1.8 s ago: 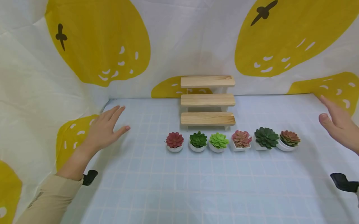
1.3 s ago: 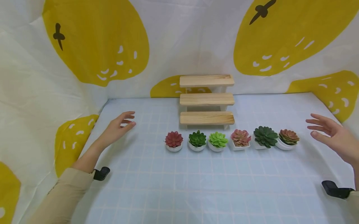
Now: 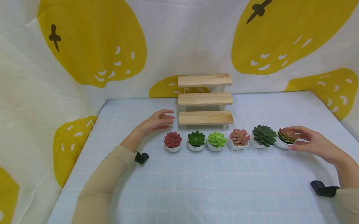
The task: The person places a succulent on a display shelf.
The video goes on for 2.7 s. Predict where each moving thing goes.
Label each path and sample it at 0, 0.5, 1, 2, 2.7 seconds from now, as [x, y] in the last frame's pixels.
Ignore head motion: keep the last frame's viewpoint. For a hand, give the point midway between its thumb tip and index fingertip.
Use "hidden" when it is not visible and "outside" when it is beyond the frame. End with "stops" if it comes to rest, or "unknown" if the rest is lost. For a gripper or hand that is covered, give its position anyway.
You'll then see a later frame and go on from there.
red-green succulent in round ribbed white pot: [286, 138] [286, 138] [288, 131] [274, 94] [248, 75]
left hand: [172, 117] [179, 116] stops
right hand: [289, 138] [288, 138] [290, 130] [276, 93] [248, 75]

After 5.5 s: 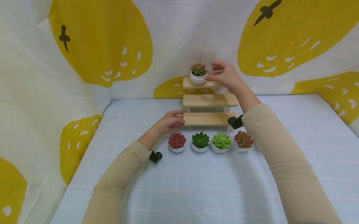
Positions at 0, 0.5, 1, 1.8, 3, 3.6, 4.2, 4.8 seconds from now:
right hand: [208, 69] [220, 65] [238, 66] [275, 83] [283, 129] [275, 140] [272, 142] [272, 139]

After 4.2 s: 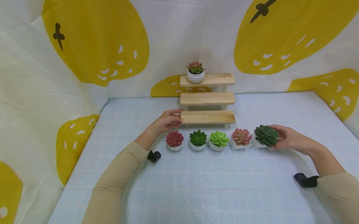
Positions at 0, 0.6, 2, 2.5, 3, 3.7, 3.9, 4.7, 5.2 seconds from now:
large dark green succulent in square white pot: [266, 137] [266, 134] [261, 99] [254, 86] [243, 76] [227, 70] [224, 70] [221, 68] [221, 68]
right hand: [268, 140] [269, 136] [265, 103] [255, 89] [245, 78] [228, 73] [226, 71] [222, 69] [223, 68]

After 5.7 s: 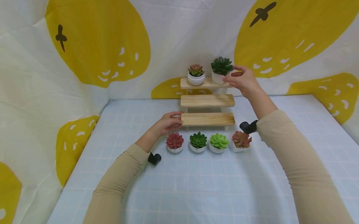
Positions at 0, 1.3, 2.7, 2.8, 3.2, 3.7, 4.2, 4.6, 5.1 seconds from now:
pink succulent in square white pot: [241, 141] [241, 141] [241, 141] [241, 141] [241, 141] [242, 138] [243, 128] [241, 122] [233, 109]
right hand: [227, 71] [257, 87] [245, 141] [244, 142] [241, 144] [244, 140] [245, 129] [243, 123] [235, 111]

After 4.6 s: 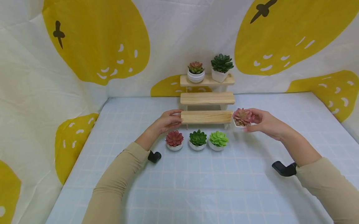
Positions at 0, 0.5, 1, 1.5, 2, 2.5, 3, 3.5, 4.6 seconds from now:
pink succulent in square white pot: [241, 120] [233, 107] [220, 97] [207, 93] [200, 91] stops
right hand: [243, 121] [234, 109] [220, 98] [209, 94] [202, 94] [200, 92] [202, 92] [208, 91] [222, 109]

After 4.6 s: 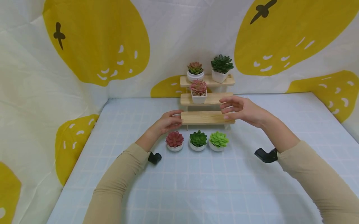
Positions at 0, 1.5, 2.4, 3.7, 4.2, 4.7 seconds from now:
light green succulent in round white pot: [218, 141] [217, 141] [221, 136] [228, 100] [224, 93] [223, 92]
right hand: [222, 109] [216, 143] [220, 137] [227, 98] [223, 92] [224, 91]

